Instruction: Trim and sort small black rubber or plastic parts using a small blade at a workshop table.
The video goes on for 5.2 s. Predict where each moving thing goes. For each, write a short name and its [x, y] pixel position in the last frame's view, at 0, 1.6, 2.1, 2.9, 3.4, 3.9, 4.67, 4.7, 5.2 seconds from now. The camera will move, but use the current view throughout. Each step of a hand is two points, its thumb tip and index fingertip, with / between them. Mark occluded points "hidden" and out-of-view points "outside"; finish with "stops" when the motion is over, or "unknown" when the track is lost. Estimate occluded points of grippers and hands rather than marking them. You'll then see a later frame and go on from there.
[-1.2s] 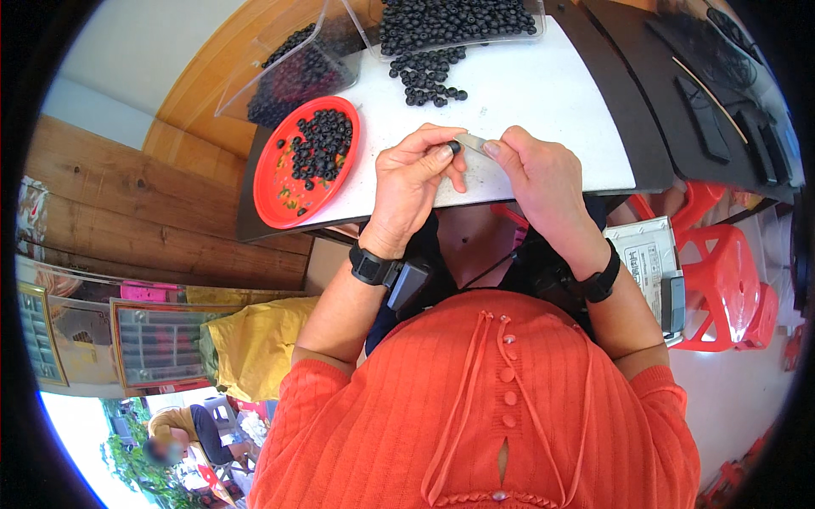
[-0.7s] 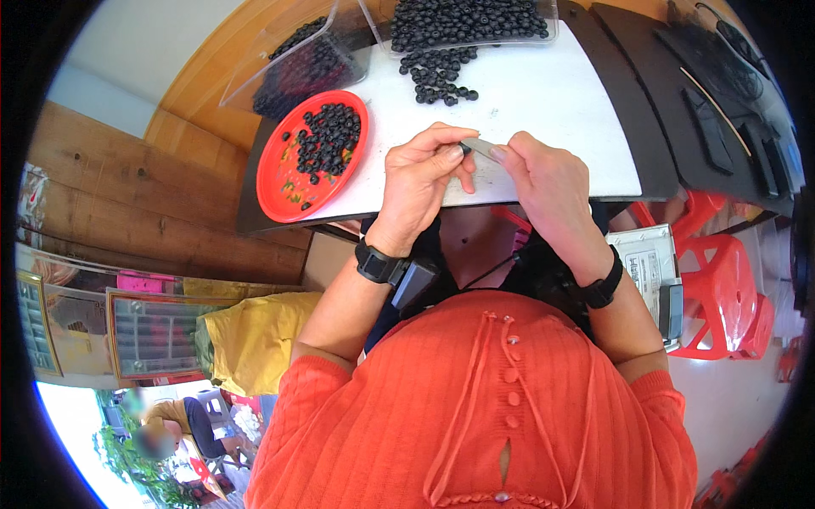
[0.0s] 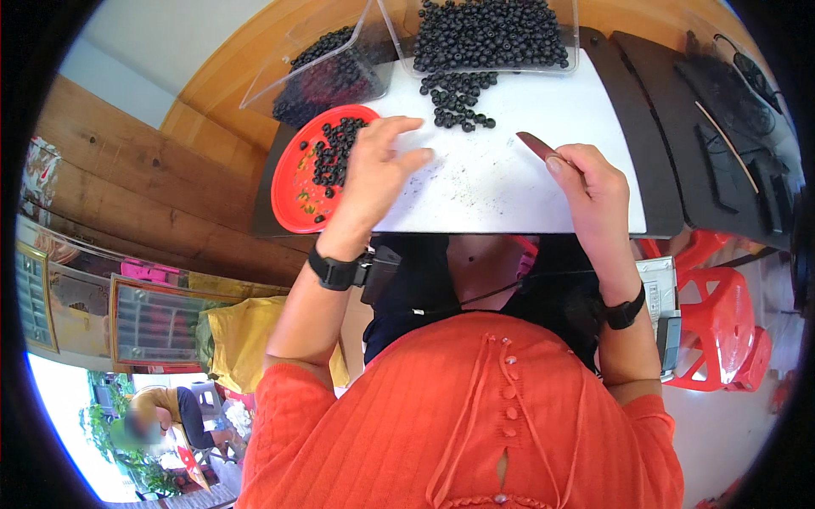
small knife: [540, 148] [529, 165] [514, 172] [508, 162] [499, 167] [498, 169] [498, 177] [497, 174] [495, 171]
small black round part: hidden [454, 148] [467, 167] [476, 162] [476, 167] stops
left hand: [427, 158]/[419, 127] [453, 155]/[451, 145] [464, 172]/[464, 165] [466, 161]/[486, 149] [467, 168]/[485, 149] [467, 169]/[486, 151] stops
right hand: [552, 163]/[557, 163] [549, 179]/[555, 174] [532, 182]/[543, 180] [523, 168]/[537, 179] [515, 172]/[534, 187] stops

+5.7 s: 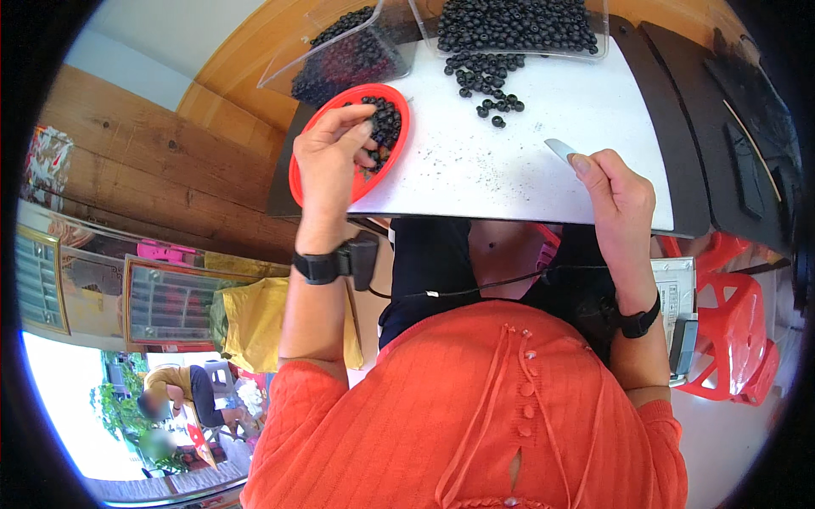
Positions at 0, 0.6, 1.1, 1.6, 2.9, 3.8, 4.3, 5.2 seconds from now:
small knife: [562, 150] [559, 153] [558, 154] [559, 153] [520, 155] [524, 153] [521, 158] [563, 147]
small black round part: [498, 121] [495, 135] [493, 147] hidden [498, 155] [493, 155] [503, 159] [387, 125]
left hand: [369, 126]/[374, 112] [503, 122]/[487, 118] [491, 156]/[493, 136] [495, 145]/[498, 137] [486, 152]/[508, 136] [483, 155]/[501, 139] [493, 156]/[514, 142] [382, 129]/[390, 113]
right hand: [576, 159]/[588, 179] [576, 161]/[592, 175] [573, 162]/[591, 177] [574, 160]/[591, 176] [536, 161]/[551, 175] [541, 161]/[554, 175] [537, 164]/[553, 178] [582, 162]/[583, 172]

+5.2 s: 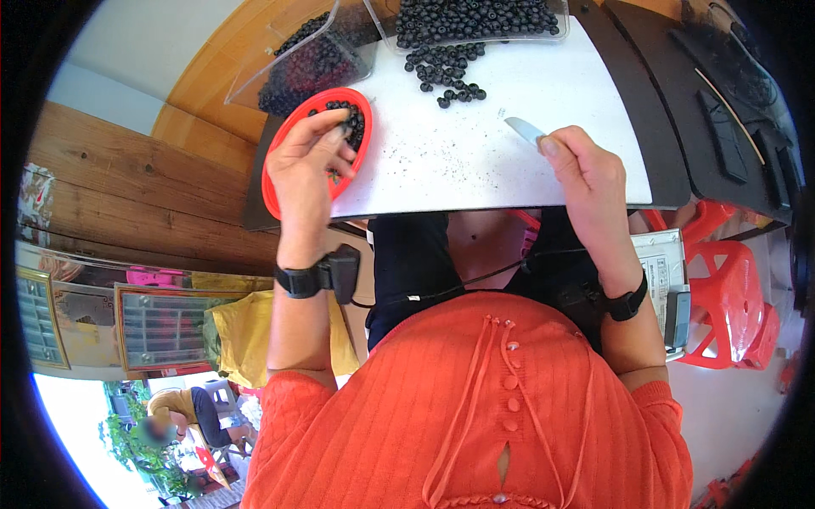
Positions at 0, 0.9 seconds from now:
small black round part: [443, 102] [444, 125]
left hand: [343, 134]/[350, 116] [449, 137]/[455, 120]

